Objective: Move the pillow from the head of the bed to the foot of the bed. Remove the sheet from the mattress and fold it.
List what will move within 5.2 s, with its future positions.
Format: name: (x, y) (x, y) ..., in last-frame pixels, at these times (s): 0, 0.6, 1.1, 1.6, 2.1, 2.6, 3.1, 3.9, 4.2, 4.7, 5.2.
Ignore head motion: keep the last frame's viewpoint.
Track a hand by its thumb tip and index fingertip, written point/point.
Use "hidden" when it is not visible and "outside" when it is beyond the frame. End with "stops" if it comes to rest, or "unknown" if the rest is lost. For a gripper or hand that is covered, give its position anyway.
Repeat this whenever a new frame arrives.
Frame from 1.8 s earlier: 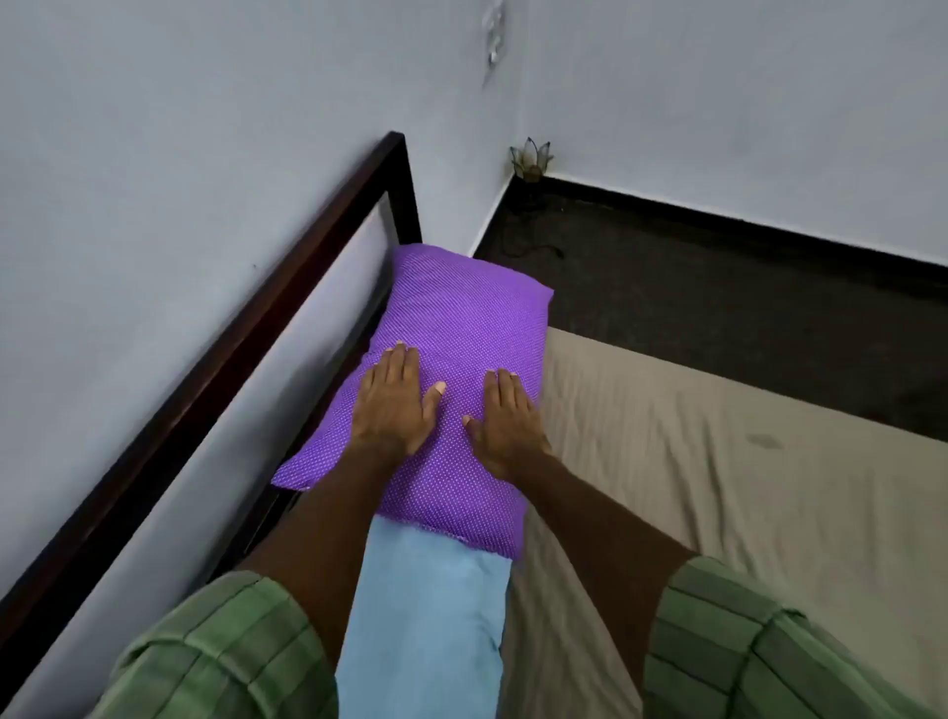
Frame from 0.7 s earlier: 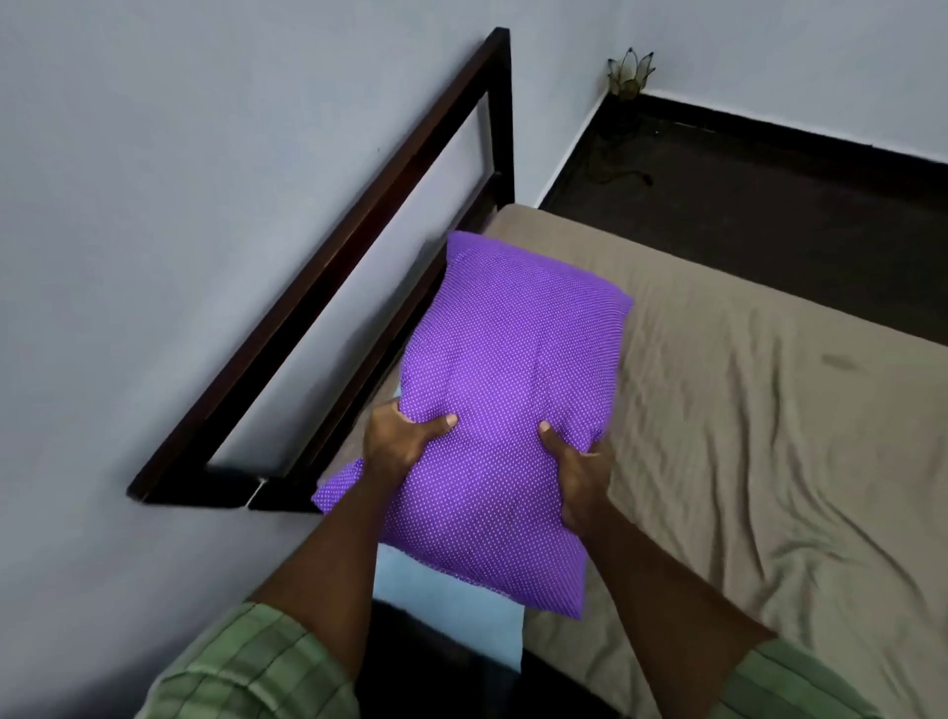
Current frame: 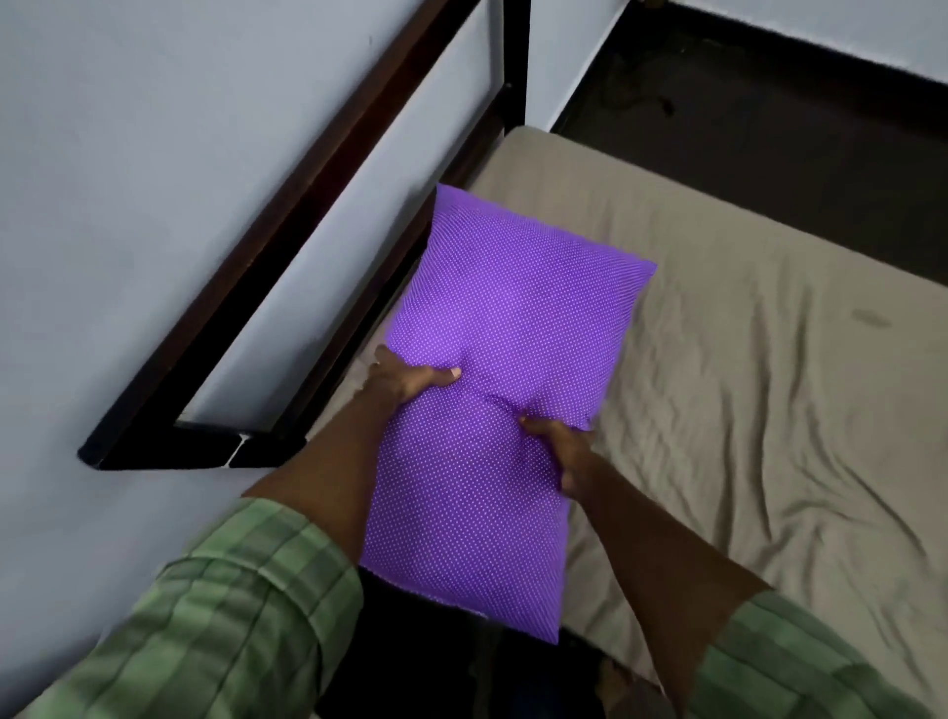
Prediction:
purple polka-dot pillow: (492, 397) (495, 401) (778, 557) outside outside outside outside stops
left hand: (464, 368)/(391, 347) (462, 391)/(399, 365) (733, 530)/(620, 432) outside outside outside outside outside outside outside (490, 687)/(497, 657)
right hand: (516, 428)/(529, 427) (524, 437)/(536, 421) (872, 653)/(877, 610) outside outside outside outside outside outside outside (517, 625)/(504, 558)

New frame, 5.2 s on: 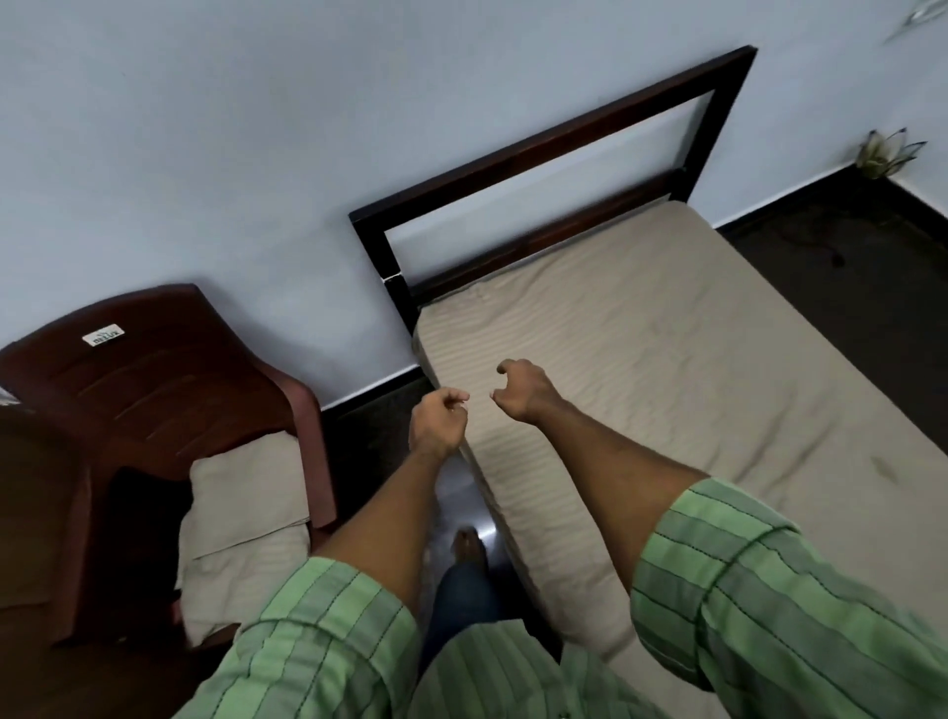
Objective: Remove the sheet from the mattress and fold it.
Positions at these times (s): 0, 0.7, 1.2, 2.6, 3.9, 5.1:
beige striped bed sheet: (741, 415) (741, 415) (537, 336) (714, 475) (714, 475) outside
left hand: (459, 411)/(470, 403) (418, 340)/(421, 336) (416, 345)/(422, 352) (464, 356)/(470, 358) outside outside
right hand: (490, 391)/(502, 369) (435, 344)/(440, 329) (419, 346)/(436, 339) (483, 379)/(493, 377) outside outside

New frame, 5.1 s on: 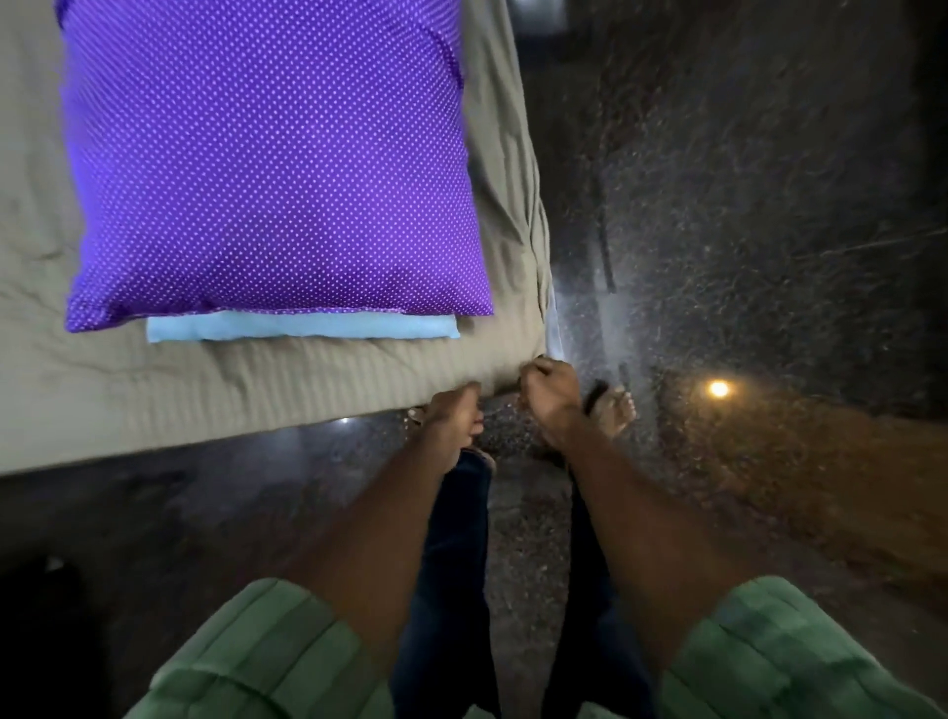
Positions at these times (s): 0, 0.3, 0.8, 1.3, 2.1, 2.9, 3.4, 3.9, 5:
beige striped bed sheet: (44, 297) (30, 311) outside (21, 311) (27, 286) outside outside outside outside
left hand: (479, 382)/(486, 401) (481, 384)/(499, 384) (432, 359)/(440, 349) (482, 389)/(487, 393) (513, 317)/(520, 301) (649, 140)/(680, 119) outside outside outside
right hand: (522, 376)/(511, 388) (524, 370)/(526, 391) (505, 271)/(509, 255) (511, 370)/(521, 372) (537, 338)/(534, 329) (664, 142)/(653, 140) outside outside outside

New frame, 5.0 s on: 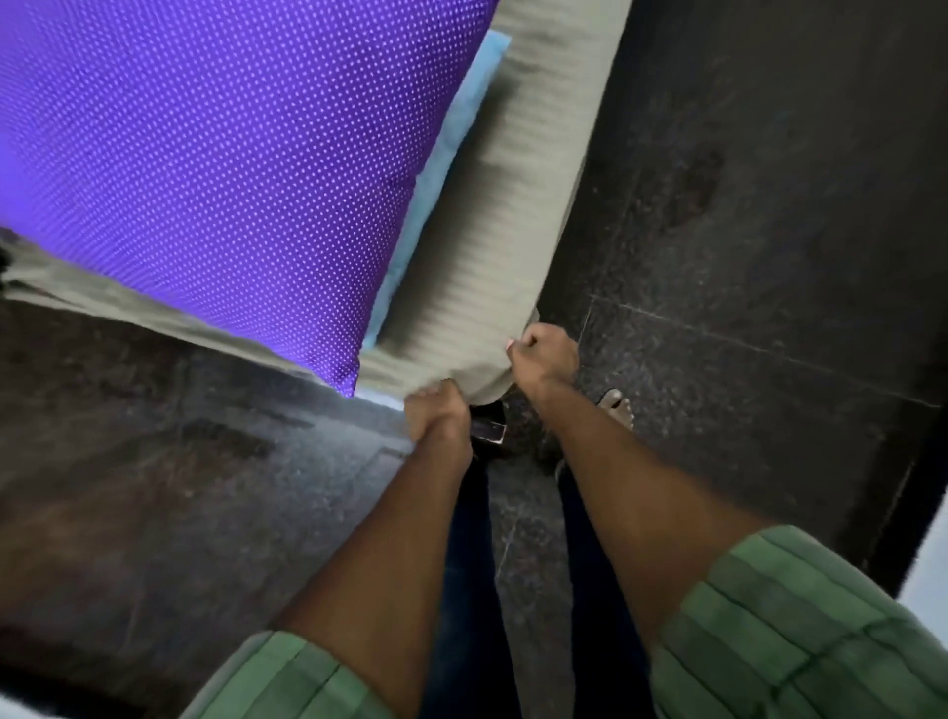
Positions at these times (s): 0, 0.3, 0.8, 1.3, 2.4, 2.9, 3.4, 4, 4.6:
beige striped bed sheet: (526, 178) (543, 97) outside outside outside stops
left hand: (449, 386)/(451, 392) (461, 342)/(487, 349) (425, 351)/(445, 342) (437, 364)/(439, 352) (742, 143)/(782, 113) outside outside outside outside
right hand: (509, 344)/(522, 360) (503, 335)/(521, 335) (461, 298)/(446, 300) (521, 331)/(489, 324) (791, 141)/(774, 149) outside outside outside outside

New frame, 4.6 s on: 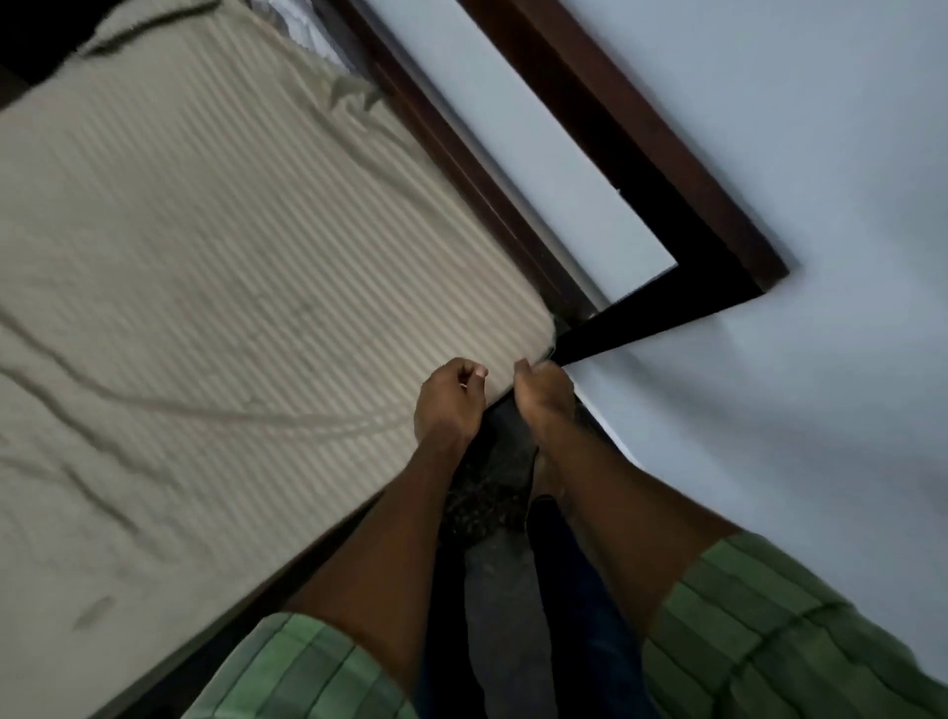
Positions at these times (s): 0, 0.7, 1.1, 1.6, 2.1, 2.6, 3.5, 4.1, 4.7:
beige striped bed sheet: (193, 326) (297, 341) (264, 341) (224, 345) (231, 360) (189, 412) (181, 342) (181, 342) outside
left hand: (477, 366)/(482, 373) (493, 375)/(519, 390) (475, 328)/(490, 337) (492, 409)/(440, 407) (454, 293)/(454, 302) (483, 424)/(474, 407) outside outside outside
right hand: (524, 356)/(528, 376) (519, 379)/(525, 392) (507, 369)/(507, 370) (498, 314)/(476, 333) (525, 338)/(514, 343) (513, 376)/(514, 371) (55, 708)/(57, 707) outside outside

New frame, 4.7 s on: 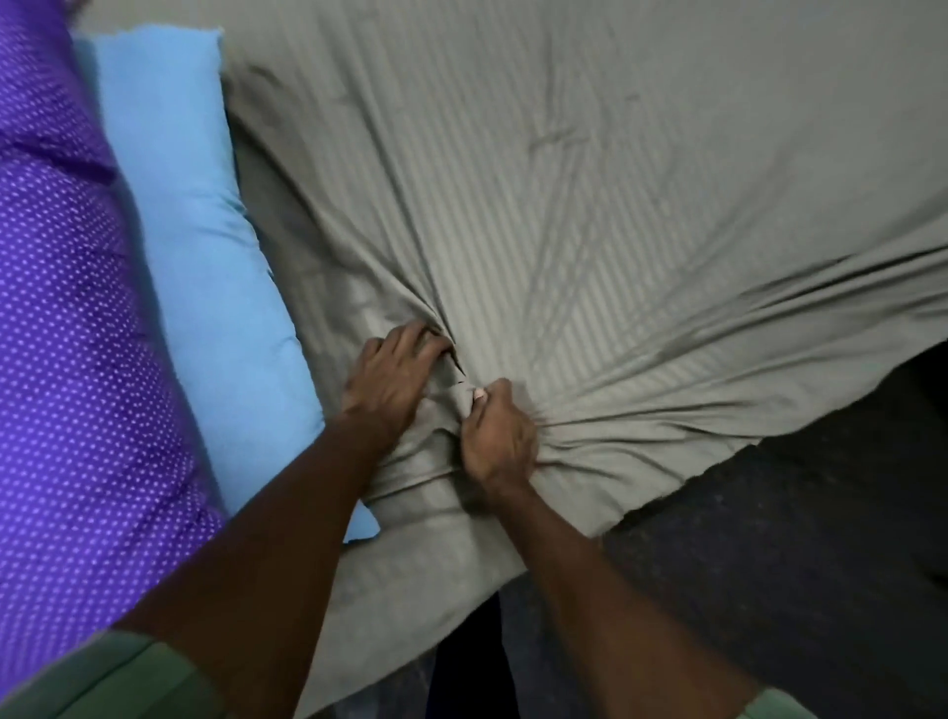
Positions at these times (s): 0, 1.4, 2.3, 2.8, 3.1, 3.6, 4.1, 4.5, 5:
beige striped bed sheet: (578, 267) (525, 204) (478, 71) (474, 52) (495, 136) (502, 116) (506, 136) (537, 196) (558, 224)
left hand: (419, 380)/(439, 343) (369, 226)/(364, 215) (322, 85)/(334, 88) (343, 121)/(334, 110) (348, 170)/(352, 110) (325, 150)/(314, 137) (343, 170)/(343, 110) (329, 243)/(355, 235) (326, 281)/(374, 258)
right hand: (483, 396)/(488, 403) (390, 243)/(398, 226) (369, 30)/(382, 37) (365, 92)/(371, 100) (373, 246)/(383, 259) (374, 155)/(379, 142) (380, 189)/(402, 178) (392, 336)/(407, 339) (398, 347)/(420, 342)

